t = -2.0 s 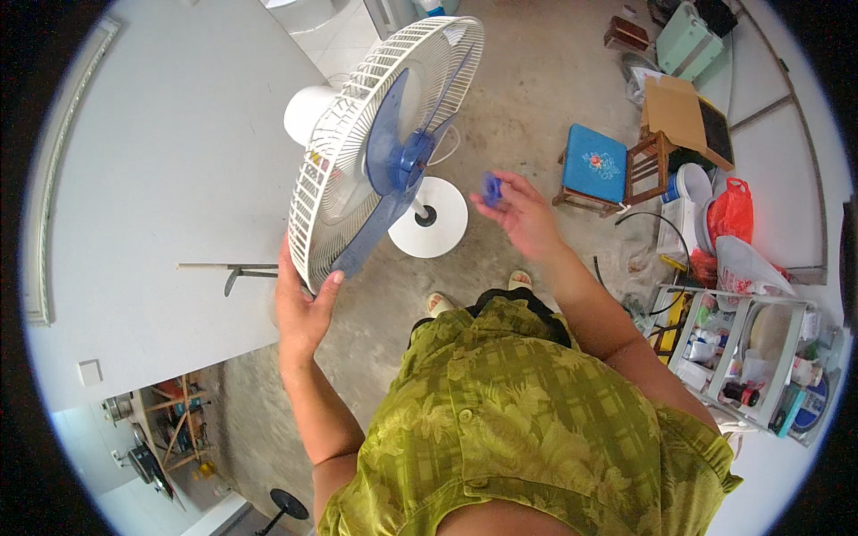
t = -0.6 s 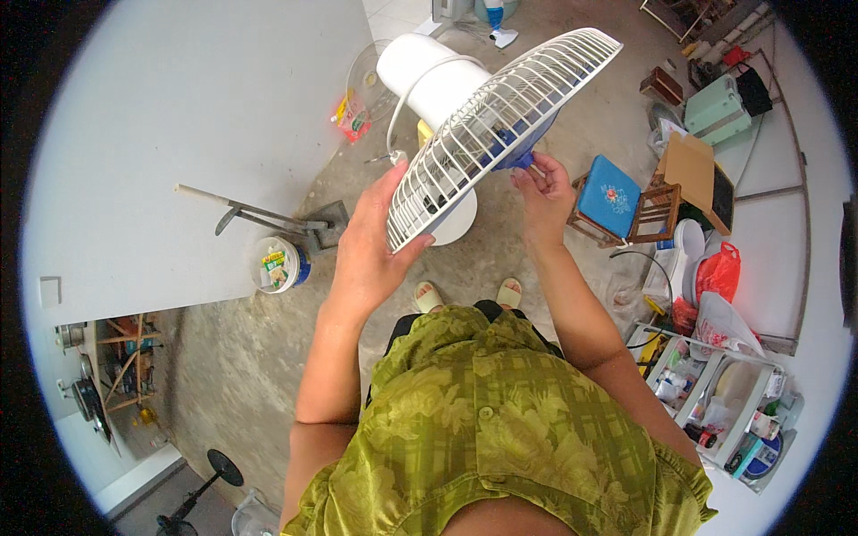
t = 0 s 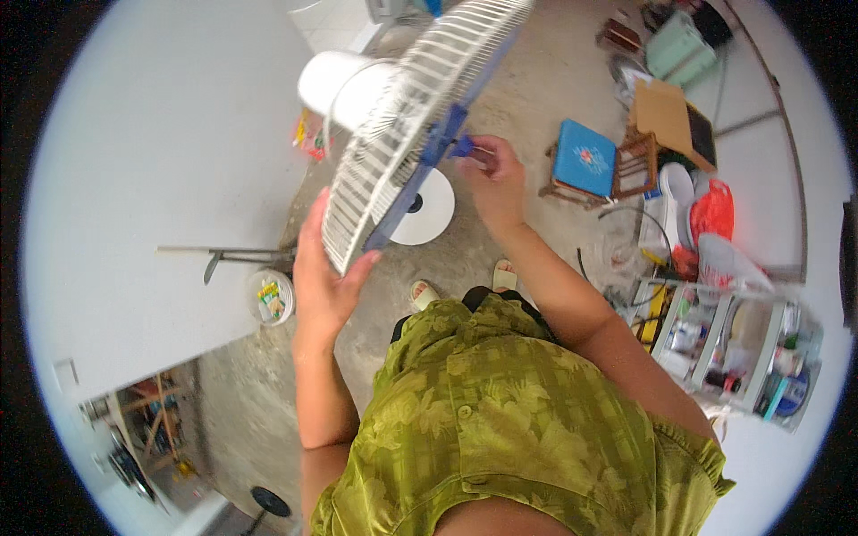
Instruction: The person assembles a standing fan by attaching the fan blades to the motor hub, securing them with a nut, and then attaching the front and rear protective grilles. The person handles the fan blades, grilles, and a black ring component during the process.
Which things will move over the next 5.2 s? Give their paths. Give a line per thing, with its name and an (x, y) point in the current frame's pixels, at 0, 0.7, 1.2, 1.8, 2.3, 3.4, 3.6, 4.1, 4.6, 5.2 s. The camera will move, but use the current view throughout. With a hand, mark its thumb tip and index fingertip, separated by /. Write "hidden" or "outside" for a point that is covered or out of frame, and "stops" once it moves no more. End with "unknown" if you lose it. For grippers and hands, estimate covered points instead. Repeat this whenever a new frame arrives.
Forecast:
left hand: (371, 257)/(324, 196) (359, 254)/(308, 197) (359, 255)/(309, 198) (355, 258)/(308, 203) (362, 256)/(315, 204) stops
right hand: (459, 162)/(472, 144) (444, 163)/(460, 141) (443, 160)/(457, 143) (463, 141)/(454, 155) (469, 135)/(453, 165) (462, 153)/(459, 157) (469, 144)/(456, 164) (472, 135)/(462, 148) (462, 151)/(460, 149) (469, 143)/(456, 160)

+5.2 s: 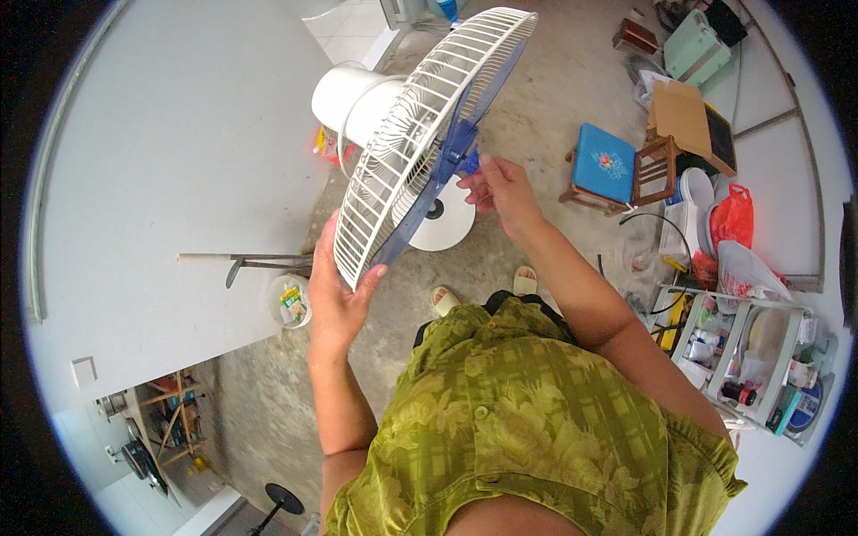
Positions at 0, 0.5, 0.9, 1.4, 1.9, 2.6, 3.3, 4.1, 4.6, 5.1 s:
right hand: (482, 155)/(470, 171) (487, 151)/(467, 180) (488, 152)/(473, 171) (479, 162)/(476, 171) (486, 153)/(467, 179) (488, 152)/(474, 176) (471, 170)/(481, 162) (476, 171)/(482, 154) (478, 173)/(482, 152) (486, 164)/(484, 152)

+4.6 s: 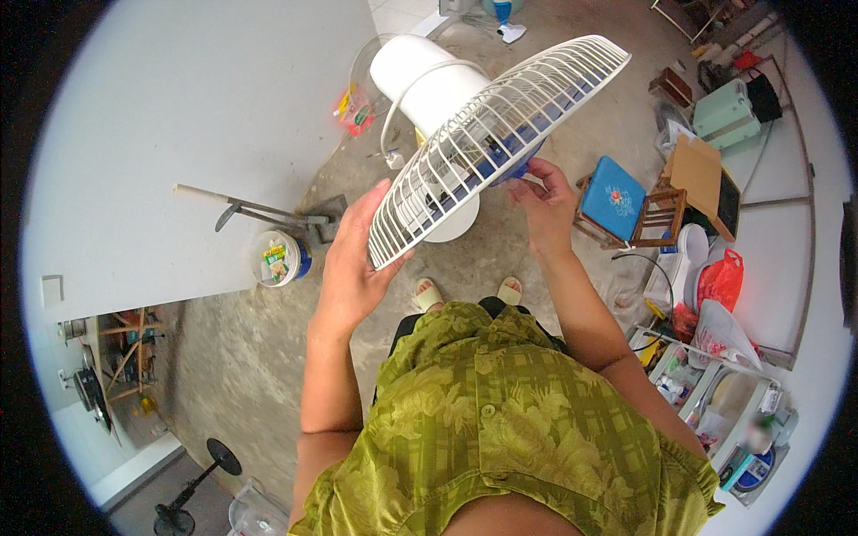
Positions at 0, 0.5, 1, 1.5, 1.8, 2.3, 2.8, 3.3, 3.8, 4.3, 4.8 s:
right hand: (516, 179)/(524, 160) (526, 173)/(525, 160) (523, 176)/(526, 159) (526, 173)/(525, 160) (522, 177)/(524, 161) (526, 176)/(526, 162) (519, 180)/(524, 160) (529, 173)/(526, 161) (519, 179)/(523, 161) (532, 171)/(527, 159) (520, 178)/(523, 162)

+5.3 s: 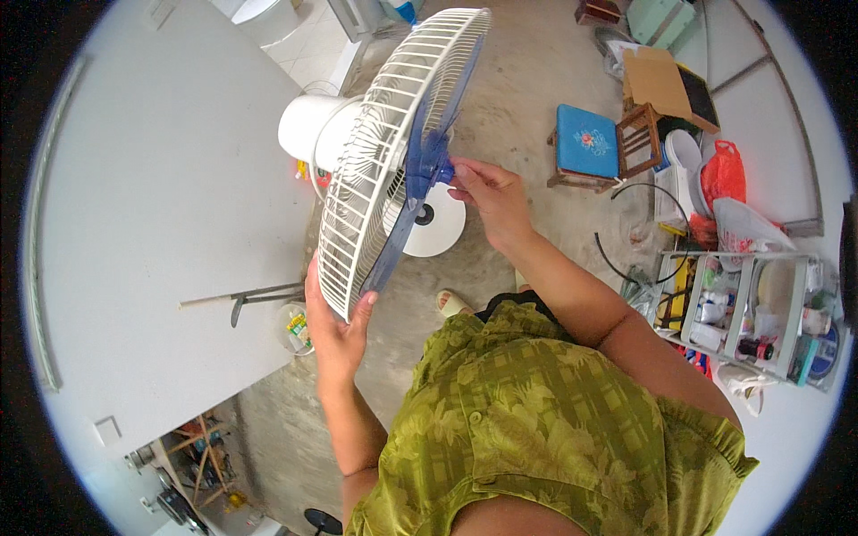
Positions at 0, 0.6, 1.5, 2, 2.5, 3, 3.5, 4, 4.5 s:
right hand: (457, 174)/(454, 158) (451, 178)/(448, 165) (462, 166)/(452, 164) (454, 174)/(450, 165) (457, 168)/(449, 169) (456, 173)/(452, 170) (447, 176)/(445, 176) (443, 177)/(441, 184) (443, 166)/(436, 188)

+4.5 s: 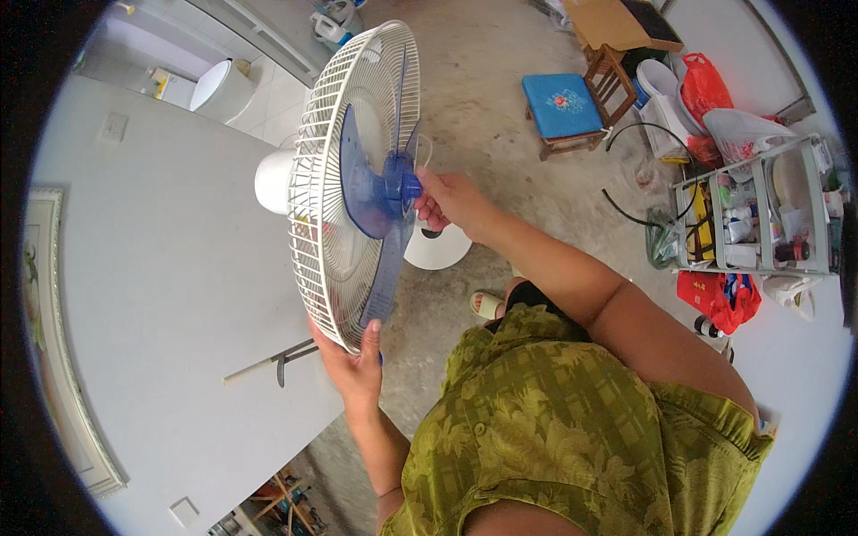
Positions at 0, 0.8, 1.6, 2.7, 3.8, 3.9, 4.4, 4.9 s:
left hand: (373, 323)/(311, 299) (373, 324)/(316, 304) (372, 327)/(320, 301) (413, 251)/(393, 248) (403, 221)/(389, 205) (402, 219)/(387, 205) (408, 217)/(397, 209) (407, 226)/(390, 213)
right hand: (416, 180)/(418, 202) (410, 170)/(414, 214) (417, 182)/(424, 172) (410, 203)/(430, 211) (419, 214)/(438, 206) (422, 213)/(437, 200) (418, 195)/(426, 213) (417, 208)/(442, 218)

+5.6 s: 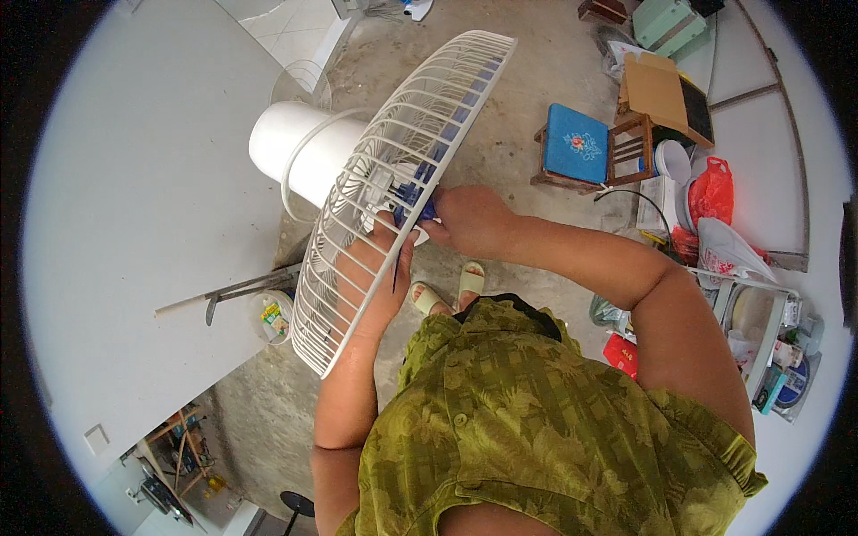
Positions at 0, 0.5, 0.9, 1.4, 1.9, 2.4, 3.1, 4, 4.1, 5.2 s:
left hand: (412, 236)/(392, 229) (408, 237)/(396, 231) (409, 235)/(399, 214) (410, 231)/(396, 217) (409, 234)/(392, 221) (401, 236)/(388, 217) (404, 226)/(391, 213) (406, 225)/(385, 217) (407, 225)/(386, 216) (405, 338)/(404, 329)
right hand: (426, 226)/(441, 211) (427, 227)/(442, 209) (424, 225)/(437, 208) (416, 222)/(429, 231) (426, 223)/(443, 214) (417, 228)/(437, 209) (409, 214)/(432, 194) (410, 215)/(428, 193) (410, 215)/(428, 194) (469, 320)/(467, 296)

